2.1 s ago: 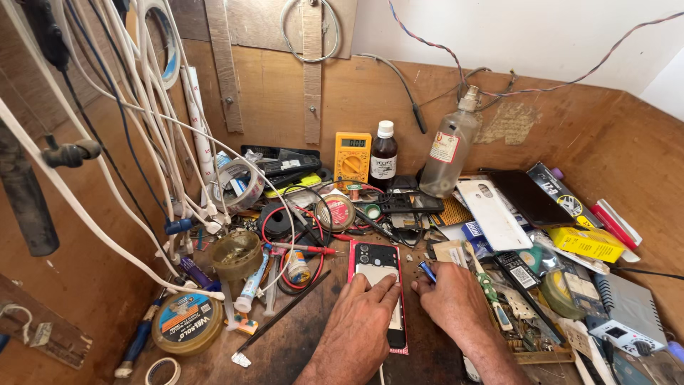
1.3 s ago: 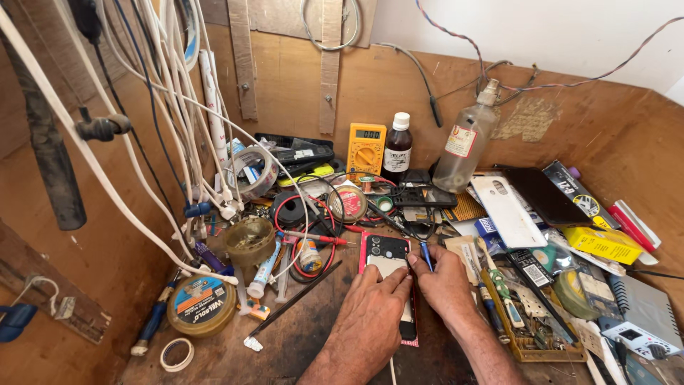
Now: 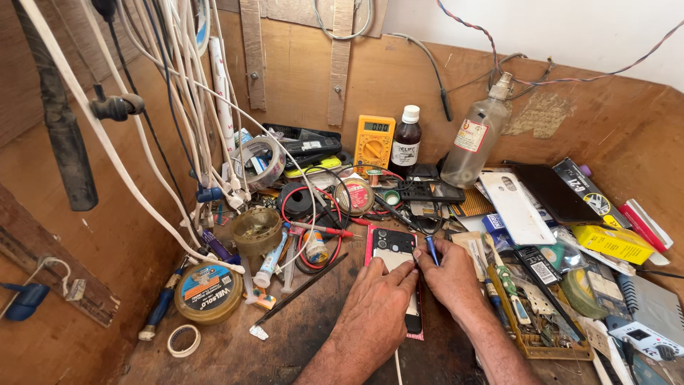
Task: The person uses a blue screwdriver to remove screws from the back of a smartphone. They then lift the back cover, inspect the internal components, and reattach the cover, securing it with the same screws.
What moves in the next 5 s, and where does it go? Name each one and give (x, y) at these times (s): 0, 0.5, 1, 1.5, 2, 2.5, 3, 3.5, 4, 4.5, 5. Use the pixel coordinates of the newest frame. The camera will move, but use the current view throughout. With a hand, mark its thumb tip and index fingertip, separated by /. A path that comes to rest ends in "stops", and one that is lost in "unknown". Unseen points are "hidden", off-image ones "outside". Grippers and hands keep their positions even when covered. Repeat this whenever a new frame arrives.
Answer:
small blue precision screwdriver: (433, 251) (436, 251) (434, 252) (430, 252) (436, 250) (435, 252) (439, 253) (430, 253) (430, 251) (448, 241) (447, 252)
right hand: (418, 252)/(421, 254) (418, 254)/(417, 253) (417, 253)/(417, 255) (417, 252)/(423, 253) (419, 255)/(419, 254) (416, 255)/(416, 255) (421, 255)/(421, 254) (416, 252)/(422, 254) (418, 251)/(423, 256) (453, 228)/(449, 224) (444, 250)/(461, 235)

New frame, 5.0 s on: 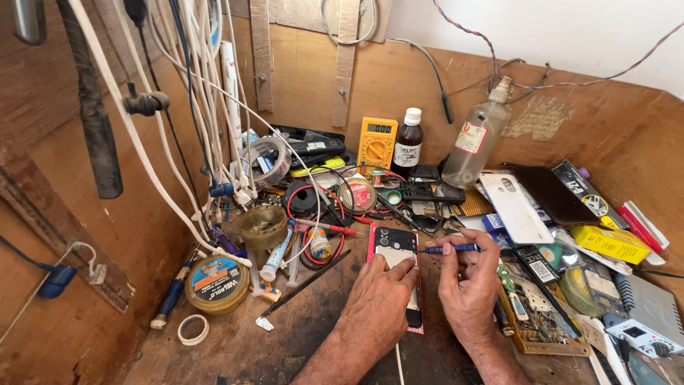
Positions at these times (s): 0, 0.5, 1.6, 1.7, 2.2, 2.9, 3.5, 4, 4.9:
small blue precision screwdriver: (450, 249) (450, 250) (443, 238) (441, 236) (436, 228) stops
right hand: (447, 247)/(463, 232) (445, 249)/(462, 234) (437, 236)/(449, 224) (432, 233)/(445, 225) (427, 231)/(439, 222) (425, 228)/(436, 214) (424, 230)/(435, 212) (417, 227)/(442, 207) (421, 226)/(446, 212)

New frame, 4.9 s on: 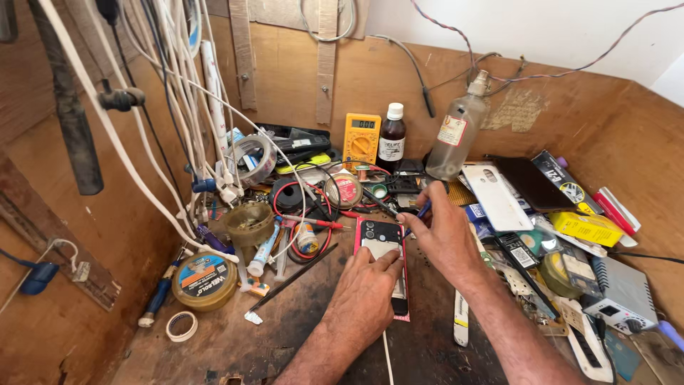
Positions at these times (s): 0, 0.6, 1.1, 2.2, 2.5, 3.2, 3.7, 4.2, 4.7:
small blue precision screwdriver: (420, 215) (419, 212) (419, 211) (417, 211) (421, 214) (437, 272) (429, 276) (427, 270) (421, 286)
left hand: (382, 291)/(400, 259) (382, 287)/(400, 255) (383, 286)/(398, 259) (383, 287)/(399, 255) (383, 288)/(399, 255) (388, 306)/(400, 284) (389, 310)/(392, 280) (383, 306)/(389, 282) (378, 303)/(386, 282)
right hand: (403, 217)/(426, 202) (404, 219)/(421, 203) (403, 218)/(421, 202) (406, 215)/(418, 204) (404, 216)/(422, 207) (421, 279)/(424, 279) (412, 287)/(415, 284) (413, 277)/(418, 270) (405, 291)/(413, 292)

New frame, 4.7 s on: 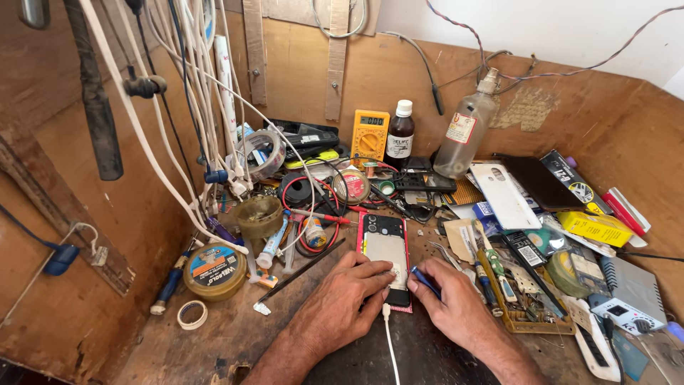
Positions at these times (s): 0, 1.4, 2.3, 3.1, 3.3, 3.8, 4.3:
small blue precision screwdriver: (426, 282) (430, 283) (461, 257) (451, 279) stops
right hand: (411, 286)/(419, 288) (412, 287)/(420, 282) (466, 245)/(454, 246) (451, 275)/(470, 250) stops

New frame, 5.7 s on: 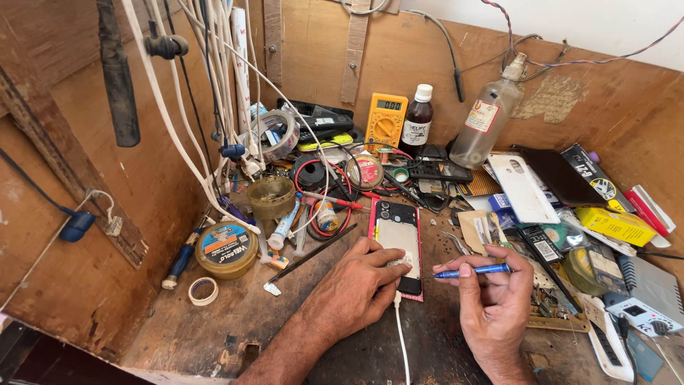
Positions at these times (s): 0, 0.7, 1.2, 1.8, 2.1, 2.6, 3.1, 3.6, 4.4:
small blue precision screwdriver: (468, 272) (473, 270) (487, 259) (488, 253) (488, 253) (489, 253) (496, 253) (500, 252) (486, 248)
left hand: (392, 289)/(405, 268) (393, 286)/(406, 266) (407, 253)/(414, 243) (417, 250)/(425, 250) (417, 252)/(423, 250) (425, 252)/(425, 248) (420, 241)/(417, 242) (416, 244)/(407, 238) (414, 236)/(406, 238)
right hand: (466, 267)/(488, 246) (472, 265)/(495, 247) (489, 253)/(515, 234) (490, 246)/(514, 230) (491, 245)/(514, 230) (490, 244)/(514, 229) (499, 244)/(524, 230) (503, 244)/(530, 231) (483, 242)/(516, 223)

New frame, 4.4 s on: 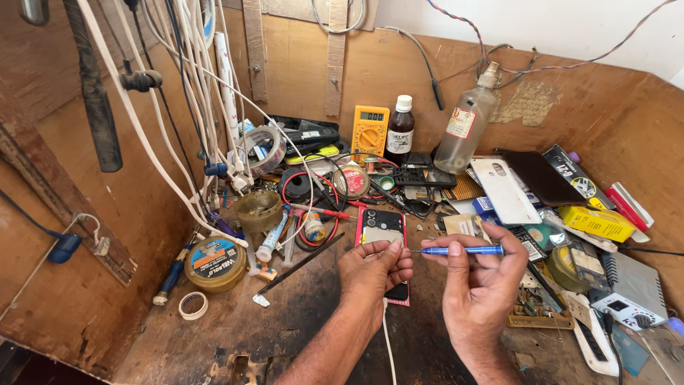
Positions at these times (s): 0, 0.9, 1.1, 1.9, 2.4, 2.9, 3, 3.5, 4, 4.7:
small blue precision screwdriver: (458, 250) (451, 254) (449, 249) (459, 248) (461, 269) (454, 273) (453, 273) (450, 271) (426, 258) (422, 253)
left hand: (396, 242)/(389, 245) (398, 245)/(388, 246) (397, 244)/(386, 245) (384, 238)/(392, 249) (397, 271)/(388, 269) (394, 273)/(387, 271) stops
right hand: (455, 245)/(484, 225) (438, 250)/(468, 231) (433, 249)/(459, 224) (455, 242)/(480, 226) (459, 263)/(481, 240) (448, 267)/(470, 245) (447, 268)/(470, 245) (443, 269)/(463, 244) (415, 263)/(427, 240) (407, 257)/(428, 241)

